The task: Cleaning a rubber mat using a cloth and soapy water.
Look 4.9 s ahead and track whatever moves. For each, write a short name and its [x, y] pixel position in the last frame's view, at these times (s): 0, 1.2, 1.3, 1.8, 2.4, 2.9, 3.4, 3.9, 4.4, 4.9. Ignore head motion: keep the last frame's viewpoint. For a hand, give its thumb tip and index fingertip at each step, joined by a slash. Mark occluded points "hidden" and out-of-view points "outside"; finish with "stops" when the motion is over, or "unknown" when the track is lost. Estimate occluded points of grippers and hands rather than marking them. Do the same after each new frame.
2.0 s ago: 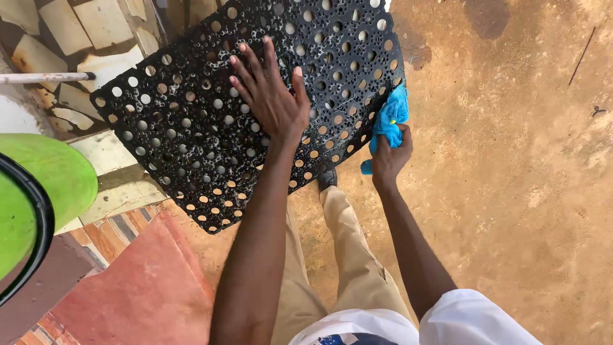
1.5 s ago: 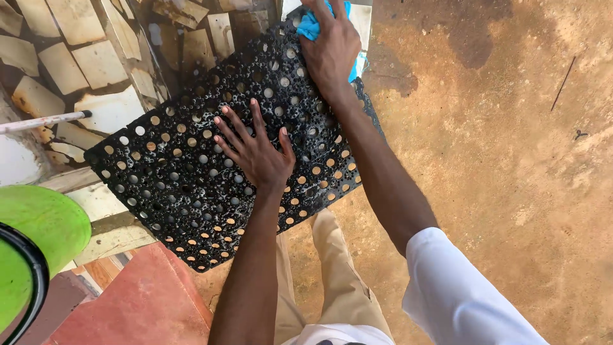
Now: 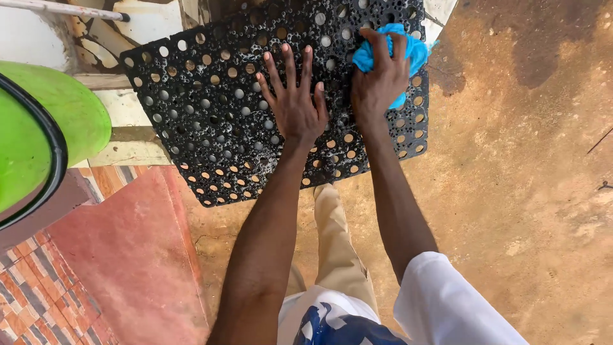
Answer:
black perforated rubber mat: [283, 86] [244, 207] [244, 207] [211, 219] outside outside outside outside outside outside
blue cleaning cloth: [391, 56] [404, 254] [394, 258] [328, 282] outside outside hidden outside hidden outside
left hand: [320, 82]/[310, 49] [206, 228]/[196, 215] [199, 215]/[192, 201] [107, 313]/[119, 265] outside outside outside outside outside outside
right hand: [374, 60]/[372, 37] [415, 255]/[421, 241] [400, 260]/[407, 247] [339, 289]/[342, 273] outside unknown

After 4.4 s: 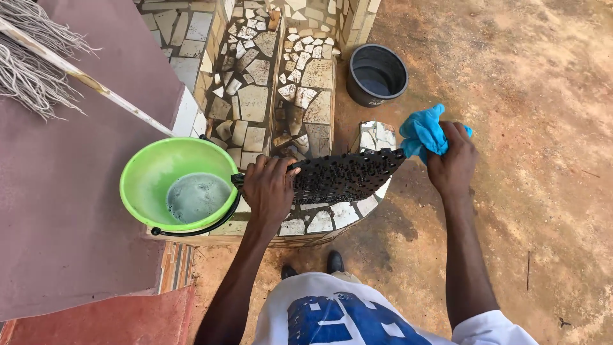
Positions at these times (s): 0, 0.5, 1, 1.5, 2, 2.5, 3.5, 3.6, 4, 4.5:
black perforated rubber mat: [330, 177] [328, 201] [335, 194] [357, 167] [326, 176] [326, 186] [347, 170] [349, 163] [354, 148] [329, 181]
blue cleaning cloth: [425, 132] [315, 179] [346, 166] [303, 154] [378, 119] [345, 150] [372, 152] [388, 146] [433, 144] [404, 181]
left hand: [299, 168]/[295, 161] [303, 187]/[305, 172] [288, 182]/[284, 172] [294, 174]/[289, 171] [281, 180]/[278, 172] [281, 179]/[278, 166] [303, 208]/[297, 184] [297, 201]/[291, 189] [298, 165]/[298, 155] [300, 173]/[311, 162]
right hand: [427, 140]/[430, 126] [333, 186]/[324, 159] [353, 167]/[350, 151] [301, 167]/[288, 146] [377, 120]/[371, 106] [356, 149]/[348, 132] [389, 142]/[385, 133] [408, 131]/[403, 124] [443, 131]/[443, 139] [409, 172]/[408, 171]

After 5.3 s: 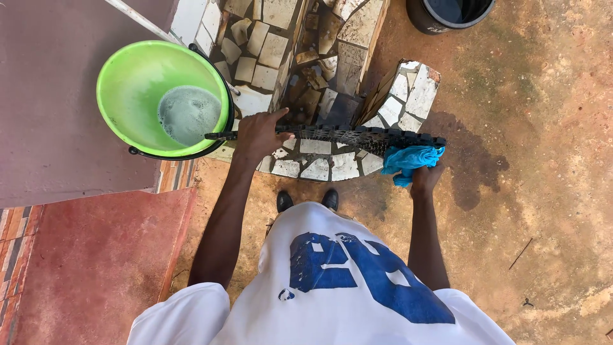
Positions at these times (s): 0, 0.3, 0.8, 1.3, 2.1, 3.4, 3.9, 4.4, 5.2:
black perforated rubber mat: [330, 137] [334, 131] [338, 136] [326, 142] [339, 139] [324, 137] [319, 143] [330, 143] [322, 137]
blue cleaning cloth: [411, 161] [410, 162] [466, 150] [419, 121] [471, 129] [330, 128] [359, 126] [418, 118] [423, 110]
left hand: [293, 136]/[287, 108] [297, 128]/[294, 110] [294, 141]/[298, 127] [302, 143]/[304, 127] [304, 149]/[307, 133] [298, 150]/[292, 144] [293, 145]/[299, 137] [295, 147]/[301, 133] [292, 146]/[294, 134]
right hand: [419, 152]/[418, 152] [417, 153]/[419, 150] [476, 145]/[493, 141] [381, 128]/[376, 108] [482, 118]/[501, 107] [316, 152]/[308, 131] [338, 139]/[334, 123] [418, 118]/[421, 106] [421, 114]/[425, 98]

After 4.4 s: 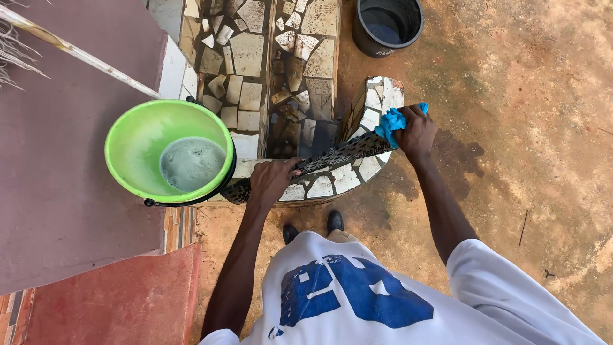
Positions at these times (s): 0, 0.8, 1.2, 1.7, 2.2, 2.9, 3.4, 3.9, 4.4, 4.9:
black perforated rubber mat: [326, 161] [317, 158] [312, 153] [307, 158] [300, 146] [302, 141] [269, 161] [316, 144] [345, 157] [351, 164]
blue cleaning cloth: [396, 124] [398, 117] [313, 145] [319, 144] [243, 173] [255, 175] [303, 129] [395, 130] [424, 152] [419, 141]
left hand: [295, 171]/[297, 158] [292, 170]/[291, 160] [284, 172]/[278, 159] [254, 186]/[243, 178] [236, 195]/[227, 190] [233, 200]/[227, 190] [252, 197]/[223, 166] [294, 143]/[284, 123] [286, 162]/[277, 139] [292, 220]/[284, 169]
right hand: [396, 123]/[396, 113] [397, 120]/[397, 106] [313, 158]/[302, 144] [314, 152]/[307, 141] [254, 184]/[237, 174] [263, 187]/[239, 175] [302, 133]/[297, 122] [395, 112]/[394, 107] [425, 147]/[426, 127] [423, 131]/[432, 123]

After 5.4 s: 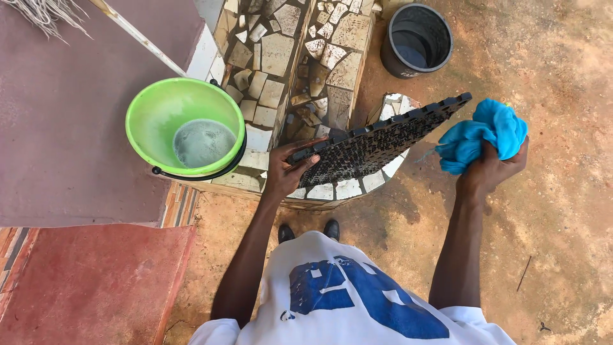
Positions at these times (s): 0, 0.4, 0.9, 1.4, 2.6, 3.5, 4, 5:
black perforated rubber mat: [369, 149] [370, 133] [348, 155] [345, 150] [362, 144] [378, 184] [364, 191] [342, 130]
blue cleaning cloth: [482, 136] [342, 136] [388, 117] [403, 102] [346, 150] [373, 157] [356, 162] [450, 134]
left hand: [319, 160]/[321, 140] [322, 155]/[326, 141] [322, 163]/[329, 144] [313, 170]/[320, 151] [313, 171]/[313, 157] [353, 163]/[354, 146] [348, 168]/[342, 158] [343, 130]/[344, 117]
right hand: [484, 132]/[495, 121] [337, 151]/[331, 136] [376, 124]/[375, 114] [409, 98]/[414, 92] [347, 163]/[336, 142] [378, 155]/[378, 121] [365, 166]/[355, 143] [457, 127]/[456, 127]

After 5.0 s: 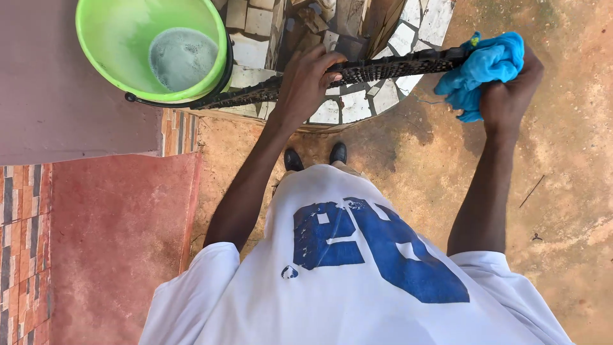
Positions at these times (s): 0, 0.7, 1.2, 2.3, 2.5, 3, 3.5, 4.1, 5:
black perforated rubber mat: [340, 75] [341, 113] [348, 95] [348, 99] [351, 102] [343, 108] [347, 96] [327, 117] [328, 108]
blue cleaning cloth: [481, 73] [447, 80] [466, 93] [414, 65] [475, 59] [445, 80] [448, 91] [401, 162] [420, 170]
left hand: [341, 75]/[343, 57] [316, 134]/[314, 122] [333, 95]/[327, 82] [289, 116]/[301, 104] [288, 115]/[302, 103] [290, 118]/[300, 105] [294, 103]/[305, 83] [293, 163]/[306, 151] [253, 181]/[249, 172]
right hand: [491, 63]/[490, 63] [453, 71]/[450, 71] [474, 81]/[472, 74] [430, 66]/[426, 61] [464, 56]/[464, 47] [439, 78]/[447, 63] [455, 85]/[456, 76] [400, 158]/[400, 151] [431, 165]/[435, 165]

